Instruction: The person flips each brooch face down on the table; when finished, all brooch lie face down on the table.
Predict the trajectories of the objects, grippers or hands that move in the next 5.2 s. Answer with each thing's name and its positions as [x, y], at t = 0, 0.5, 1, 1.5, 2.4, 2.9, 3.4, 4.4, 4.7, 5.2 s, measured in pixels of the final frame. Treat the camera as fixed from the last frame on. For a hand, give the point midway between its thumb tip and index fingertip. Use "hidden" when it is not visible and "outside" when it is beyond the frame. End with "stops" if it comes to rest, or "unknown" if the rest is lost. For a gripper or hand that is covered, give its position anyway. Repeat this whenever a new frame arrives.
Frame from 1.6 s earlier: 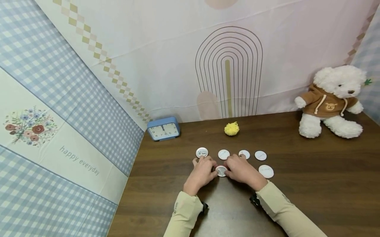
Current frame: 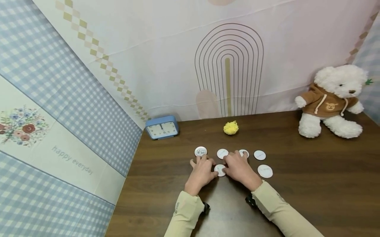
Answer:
left hand: [218, 170] [226, 167] [237, 171] [239, 173] [238, 172] [238, 169] [237, 169] [238, 170] [242, 169] [254, 170]
right hand: [227, 169] [235, 167] [246, 171] [247, 173] [248, 172] [247, 171] [249, 171] [249, 170] [252, 170] [264, 171]

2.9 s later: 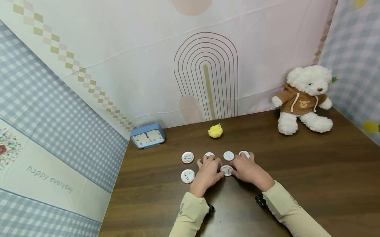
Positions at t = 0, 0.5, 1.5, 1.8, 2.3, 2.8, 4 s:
left hand: [224, 170] [223, 171] [224, 172] [227, 170] [239, 170] [247, 172] [248, 173]
right hand: [233, 172] [234, 171] [234, 170] [237, 170] [249, 170] [255, 174] [253, 173]

